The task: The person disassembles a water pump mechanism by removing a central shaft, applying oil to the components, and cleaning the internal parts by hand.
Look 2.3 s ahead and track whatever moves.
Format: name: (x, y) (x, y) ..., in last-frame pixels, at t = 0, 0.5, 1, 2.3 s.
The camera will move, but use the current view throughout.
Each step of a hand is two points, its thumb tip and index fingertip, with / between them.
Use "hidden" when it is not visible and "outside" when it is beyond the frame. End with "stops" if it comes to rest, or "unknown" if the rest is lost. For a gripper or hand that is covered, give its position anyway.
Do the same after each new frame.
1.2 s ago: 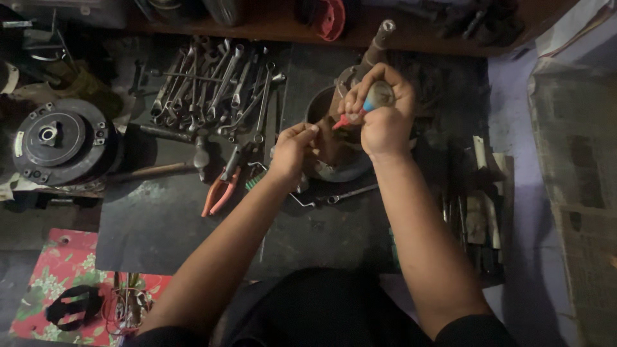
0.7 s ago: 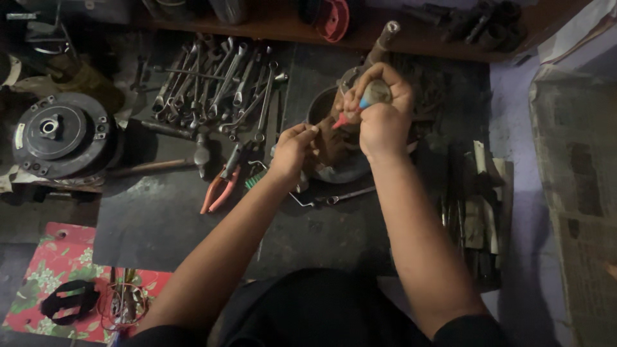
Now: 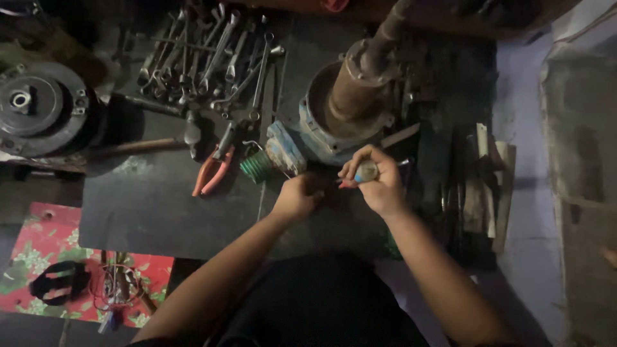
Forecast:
small oil bottle with red nozzle: (362, 174) (342, 175) (361, 164) hidden
left hand: (322, 194)/(321, 181) (314, 201)/(309, 181) (322, 203)/(311, 189) (403, 66)/(408, 28)
right hand: (348, 178)/(355, 167) (334, 180)/(336, 171) (357, 171)/(365, 150) (347, 121)/(396, 54)

